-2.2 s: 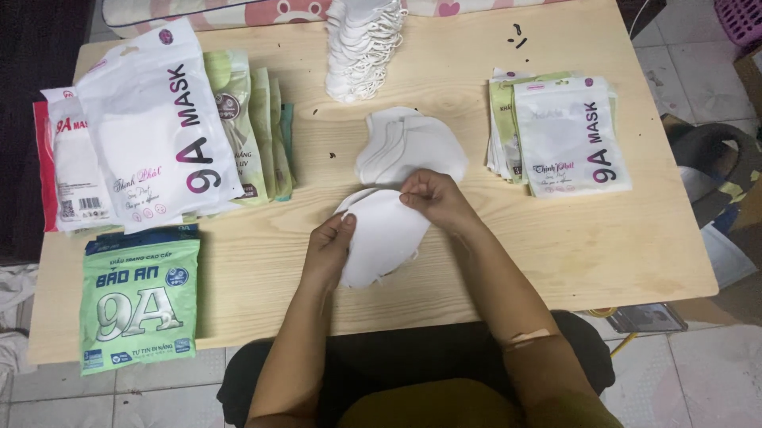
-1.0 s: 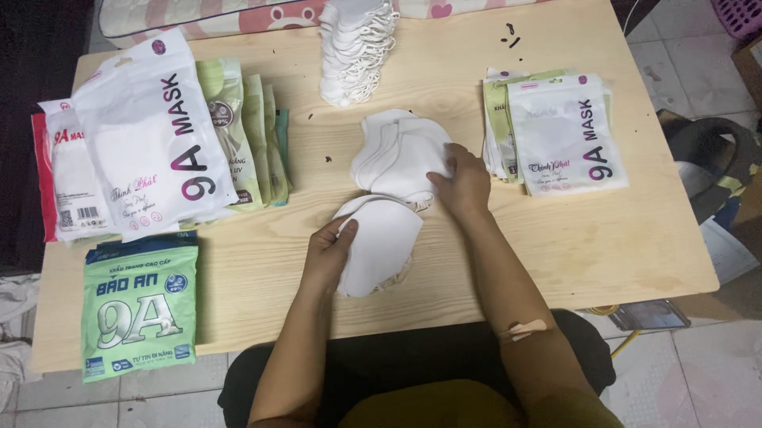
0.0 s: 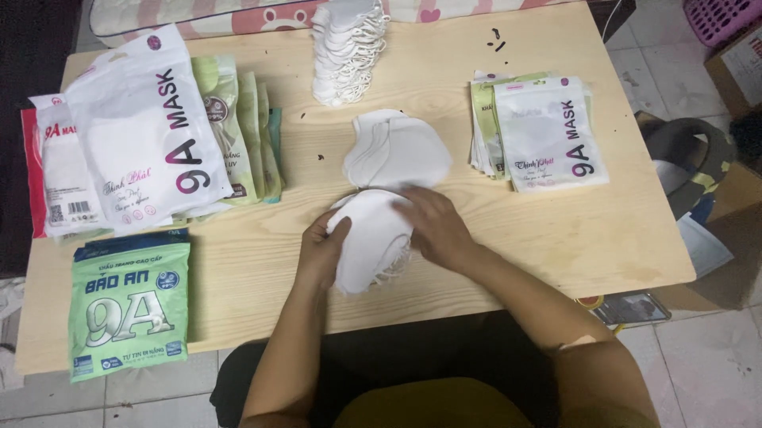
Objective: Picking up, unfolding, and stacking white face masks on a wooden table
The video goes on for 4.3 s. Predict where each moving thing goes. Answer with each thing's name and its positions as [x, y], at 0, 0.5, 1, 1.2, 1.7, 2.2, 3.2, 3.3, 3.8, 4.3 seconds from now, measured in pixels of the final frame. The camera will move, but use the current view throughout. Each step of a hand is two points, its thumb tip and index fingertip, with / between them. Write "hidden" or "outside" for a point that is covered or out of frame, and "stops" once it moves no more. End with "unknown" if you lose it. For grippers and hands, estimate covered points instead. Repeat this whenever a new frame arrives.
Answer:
stack of white face masks: [370, 241] [391, 237] [390, 237] [389, 241] [397, 246] [383, 235] [362, 248] [358, 250] [369, 257] [372, 256]
left hand: [345, 219]/[347, 209] [337, 219]/[361, 212] [342, 228]/[356, 215] [344, 221]/[367, 217] [343, 212]/[357, 201] [368, 235]/[370, 227] [340, 217]/[351, 217] [338, 216]/[358, 217] [343, 217]/[375, 227] [348, 210]/[375, 224]
right hand: [404, 227]/[390, 202] [403, 238]/[398, 214] [408, 220]/[400, 207] [389, 244]/[390, 217] [397, 234]/[391, 213] [437, 208]/[419, 198] [358, 301]/[368, 259] [376, 295]/[372, 259] [394, 255]/[383, 232] [392, 263]/[383, 244]

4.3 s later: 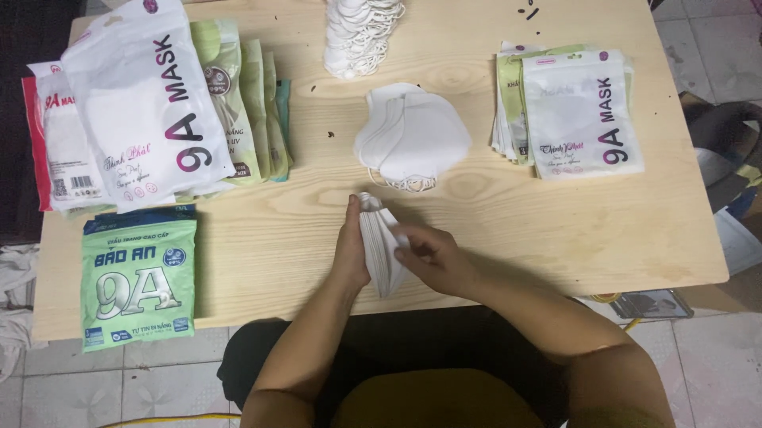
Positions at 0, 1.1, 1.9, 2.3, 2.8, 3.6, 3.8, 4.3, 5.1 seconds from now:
left hand: [356, 195]/[385, 210] [354, 198]/[379, 212] [358, 198]/[383, 209] [356, 196]/[382, 208] [357, 198]/[381, 207] [360, 196]/[379, 203] [359, 197]/[381, 205] [360, 198]/[379, 204] [364, 193]/[365, 201]
right hand: [400, 253]/[392, 233] [409, 244]/[395, 219] [392, 258]/[385, 234] [404, 243]/[388, 231] [404, 246]/[389, 225] [403, 243]/[390, 232] [411, 242]/[399, 223] [405, 246]/[393, 225] [400, 245]/[402, 215]

